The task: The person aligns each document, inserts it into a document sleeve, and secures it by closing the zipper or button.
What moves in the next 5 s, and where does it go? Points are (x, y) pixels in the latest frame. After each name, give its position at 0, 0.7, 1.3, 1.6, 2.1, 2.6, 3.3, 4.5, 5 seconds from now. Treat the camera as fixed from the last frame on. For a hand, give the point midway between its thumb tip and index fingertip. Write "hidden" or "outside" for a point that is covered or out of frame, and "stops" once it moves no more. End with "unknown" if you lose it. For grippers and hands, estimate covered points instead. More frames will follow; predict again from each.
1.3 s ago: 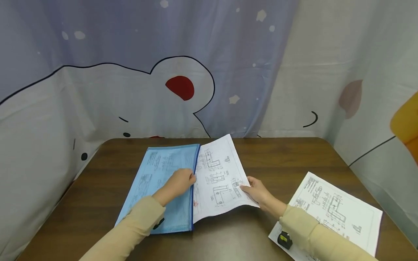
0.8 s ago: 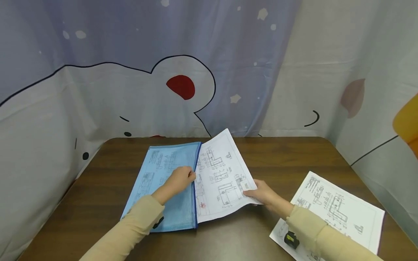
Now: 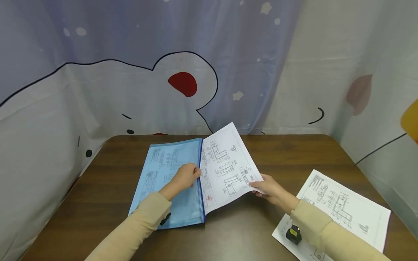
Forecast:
blue mesh zipper document sleeve: (170, 181) (171, 186) (170, 184) (170, 184) (169, 183) (169, 181) (169, 181) (172, 188) (176, 188)
white technical drawing sheet: (226, 168) (227, 177) (229, 177) (228, 175) (231, 175) (232, 172) (234, 173) (227, 187) (217, 183)
left hand: (196, 173) (207, 190) (198, 197) (197, 196) (194, 196) (194, 193) (196, 189) (204, 185) (205, 183)
right hand: (244, 182) (247, 187) (250, 191) (247, 190) (251, 191) (251, 190) (251, 193) (249, 191) (239, 185)

